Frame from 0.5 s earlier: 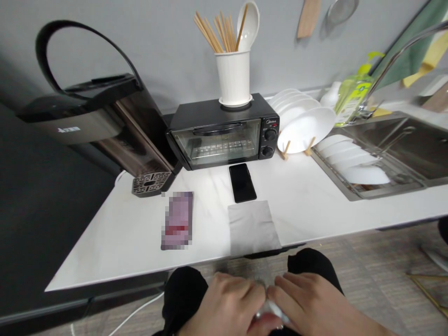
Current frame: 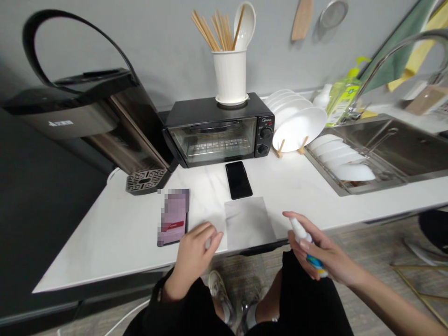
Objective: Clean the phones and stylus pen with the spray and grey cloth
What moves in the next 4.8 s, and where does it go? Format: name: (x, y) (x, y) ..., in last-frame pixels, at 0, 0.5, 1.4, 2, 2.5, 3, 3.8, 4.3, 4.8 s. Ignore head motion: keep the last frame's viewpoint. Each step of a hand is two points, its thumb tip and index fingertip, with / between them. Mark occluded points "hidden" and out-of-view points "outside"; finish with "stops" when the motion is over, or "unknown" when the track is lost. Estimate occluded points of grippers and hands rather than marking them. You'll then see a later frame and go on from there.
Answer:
small white spray bottle with blue label: (309, 248) (275, 210) (263, 214) (262, 205) (258, 206) (258, 206) (260, 205) (262, 225) (278, 259)
small clear spray cap: (208, 244) (205, 236) (209, 237) (209, 237) (209, 237) (210, 237) (209, 237) (213, 247) (272, 257)
left hand: (220, 233)/(214, 247) (217, 224)/(210, 240) (220, 226)/(213, 241) (220, 226)/(216, 240) (221, 226)/(215, 240) (220, 227)/(215, 240) (221, 227)/(216, 240) (230, 237)/(221, 252) (281, 266)/(265, 260)
right hand: (300, 241)/(283, 215) (268, 200)/(258, 188) (256, 219)/(248, 214) (247, 209)/(262, 212) (248, 208)/(261, 214) (249, 207)/(262, 213) (252, 206)/(262, 211) (252, 243)/(264, 228) (258, 262)/(276, 268)

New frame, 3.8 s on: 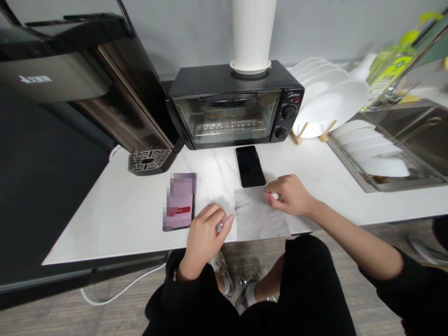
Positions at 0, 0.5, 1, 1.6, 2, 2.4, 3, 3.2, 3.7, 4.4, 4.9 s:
small white spray bottle with blue label: (276, 196) (281, 220) (298, 259) (295, 147) stops
small clear spray cap: (219, 227) (225, 240) (293, 258) (300, 138) stops
black smartphone: (250, 166) (250, 166) (250, 166) (250, 166) (251, 164) (239, 163) (291, 231) (299, 251) (302, 259) (311, 278) (290, 268)
translucent black-edged phone case: hidden hidden hidden hidden hidden hidden hidden hidden hidden (315, 267) (295, 264)
left hand: (230, 216)/(225, 228) (241, 229)/(231, 243) (300, 265)/(281, 257) (249, 210)/(250, 209) (264, 166)/(238, 160) (242, 176)/(228, 163) (269, 242)/(275, 213) (276, 261)/(285, 230) (279, 266)/(290, 231) (294, 286)/(291, 239) (282, 279)/(275, 234)
right hand: (266, 196)/(275, 202) (269, 239)/(279, 221) (276, 260)/(293, 266) (283, 146)/(288, 139) (327, 149)/(325, 150) (308, 160)/(313, 179) (311, 208)/(292, 210) (324, 225)/(305, 231) (332, 231)/(303, 234) (337, 244)/(310, 242) (320, 248)/(302, 234)

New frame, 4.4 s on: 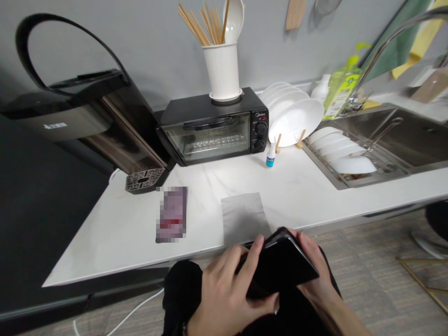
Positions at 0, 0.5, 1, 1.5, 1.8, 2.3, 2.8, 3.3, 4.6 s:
grey cleaning cloth: (244, 217) (244, 217) (244, 217) (244, 217) (244, 217) (244, 217) (279, 181) (235, 210) (263, 198)
black smartphone: (277, 266) (259, 259) (216, 190) (240, 174) (239, 176) (235, 178) stops
translucent black-edged phone case: (281, 257) (265, 256) (276, 255) (281, 255) (268, 240) (230, 228) (236, 218) (250, 210) (248, 212)
left hand: (268, 278)/(258, 233) (259, 274)/(246, 231) (230, 206)/(217, 170) (242, 185)/(239, 167) (242, 182)/(239, 166) (224, 246)/(208, 218) (233, 233)/(221, 209) (237, 231)/(229, 199) (244, 233)/(226, 198)
right hand: (297, 234)/(279, 236) (282, 239)/(268, 229) (302, 226)/(296, 223) (305, 226)/(300, 226) (291, 214)/(287, 212) (260, 207)/(261, 185) (282, 191)/(284, 194) (225, 249)/(227, 220) (259, 223)/(260, 203)

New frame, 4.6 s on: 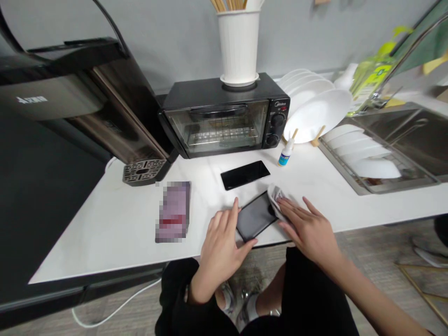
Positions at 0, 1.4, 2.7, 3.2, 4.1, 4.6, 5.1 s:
grey cleaning cloth: (277, 200) (274, 201) (253, 220) (262, 220) (259, 214) (270, 210) (274, 200)
right hand: (271, 228)/(272, 204) (270, 229)/(269, 207) (255, 244)/(254, 222) (261, 237)/(259, 219) (267, 235)/(265, 216) (272, 230)/(269, 212) (269, 223)/(270, 203)

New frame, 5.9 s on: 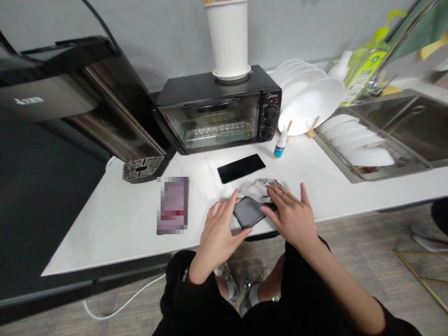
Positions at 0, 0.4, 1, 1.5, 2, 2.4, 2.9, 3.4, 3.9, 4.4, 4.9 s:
grey cleaning cloth: (258, 191) (254, 201) (258, 195) (241, 209) (257, 193) (246, 204) (261, 192) (261, 197) (242, 215) (266, 190) (240, 218)
right hand: (257, 213)/(262, 193) (250, 226)/(254, 202) (245, 214)/(251, 197) (242, 241)/(244, 209) (246, 221)/(251, 196) (240, 233)/(245, 200) (247, 226)/(253, 197) (260, 215)/(258, 199) (259, 241)/(255, 208) (257, 215)/(262, 192) (245, 249)/(244, 216)

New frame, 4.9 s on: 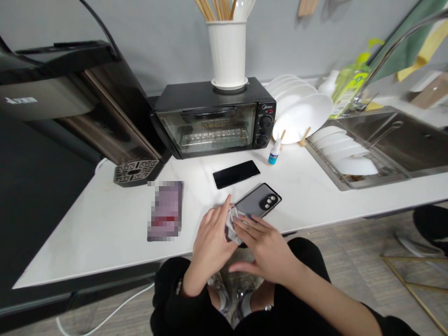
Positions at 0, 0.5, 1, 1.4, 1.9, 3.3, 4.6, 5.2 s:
grey cleaning cloth: (234, 224) (251, 210) (258, 194) (236, 221) (246, 218) (238, 218) (241, 211) (249, 198)
right hand: (238, 257)/(238, 222) (253, 225)/(251, 211) (246, 228)/(254, 200) (245, 255)/(243, 216) (242, 245)/(247, 213) (238, 252)/(244, 210) (230, 245)/(240, 206) (242, 237)/(245, 204)

